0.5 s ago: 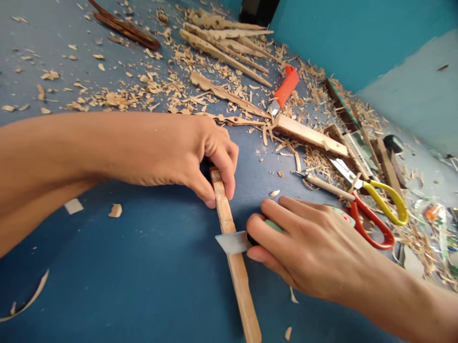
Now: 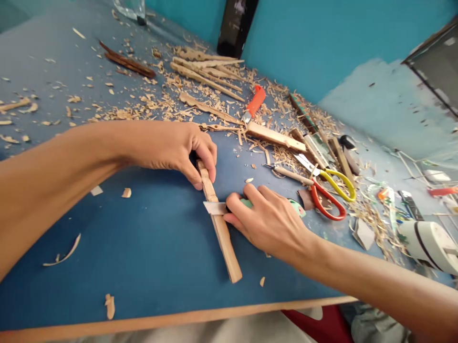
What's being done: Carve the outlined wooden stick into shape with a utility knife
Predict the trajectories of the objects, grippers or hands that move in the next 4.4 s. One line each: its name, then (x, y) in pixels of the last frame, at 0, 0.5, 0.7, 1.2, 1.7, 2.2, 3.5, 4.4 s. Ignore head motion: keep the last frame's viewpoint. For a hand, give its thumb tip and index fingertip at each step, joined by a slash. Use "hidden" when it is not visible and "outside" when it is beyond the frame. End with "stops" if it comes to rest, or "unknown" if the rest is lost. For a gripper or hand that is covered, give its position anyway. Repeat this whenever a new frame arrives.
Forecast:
outlined wooden stick: (220, 224) (216, 200) (220, 175) (221, 189) (210, 229) (223, 237) (219, 239) (219, 248)
green and black utility knife: (250, 206) (342, 206) (346, 216) (354, 221) (293, 210) (261, 201) (262, 197) (259, 197)
left hand: (204, 179)/(211, 186) (226, 203)/(229, 194) (296, 186)/(271, 171) (282, 213)/(287, 192) (220, 189)/(232, 201) (223, 206)/(232, 209) (219, 200)/(230, 207) (221, 200)/(226, 209)
right hand: (225, 211)/(233, 204) (319, 211)/(312, 197) (336, 219)/(326, 208) (342, 219)/(341, 207) (280, 197)/(292, 218) (239, 185)/(255, 204) (238, 187)/(260, 205) (239, 186)/(254, 203)

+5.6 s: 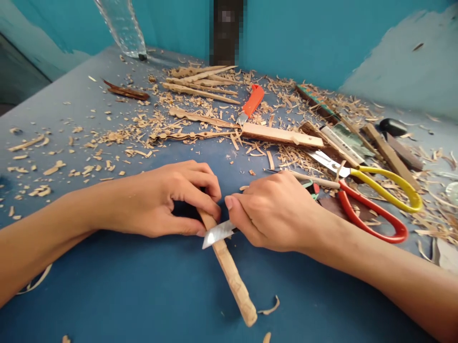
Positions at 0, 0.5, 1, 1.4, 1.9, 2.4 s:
outlined wooden stick: (226, 262) (224, 262) (224, 249) (226, 228) (224, 216) (224, 216)
green and black utility knife: (258, 212) (259, 215) (257, 218) (250, 222) stops
black smartphone: (227, 24) (227, 24) (227, 24) (227, 24) (223, 16) (176, 106)
left hand: (206, 227)/(209, 236) (206, 227)/(213, 236) (204, 237)/(214, 238) (198, 235)/(223, 211) (178, 181)/(196, 152) unknown
right hand: (228, 201)/(252, 220) (224, 207)/(256, 226) (225, 208)/(236, 216) (217, 25)/(229, 25) (207, 1)/(221, 8) unknown

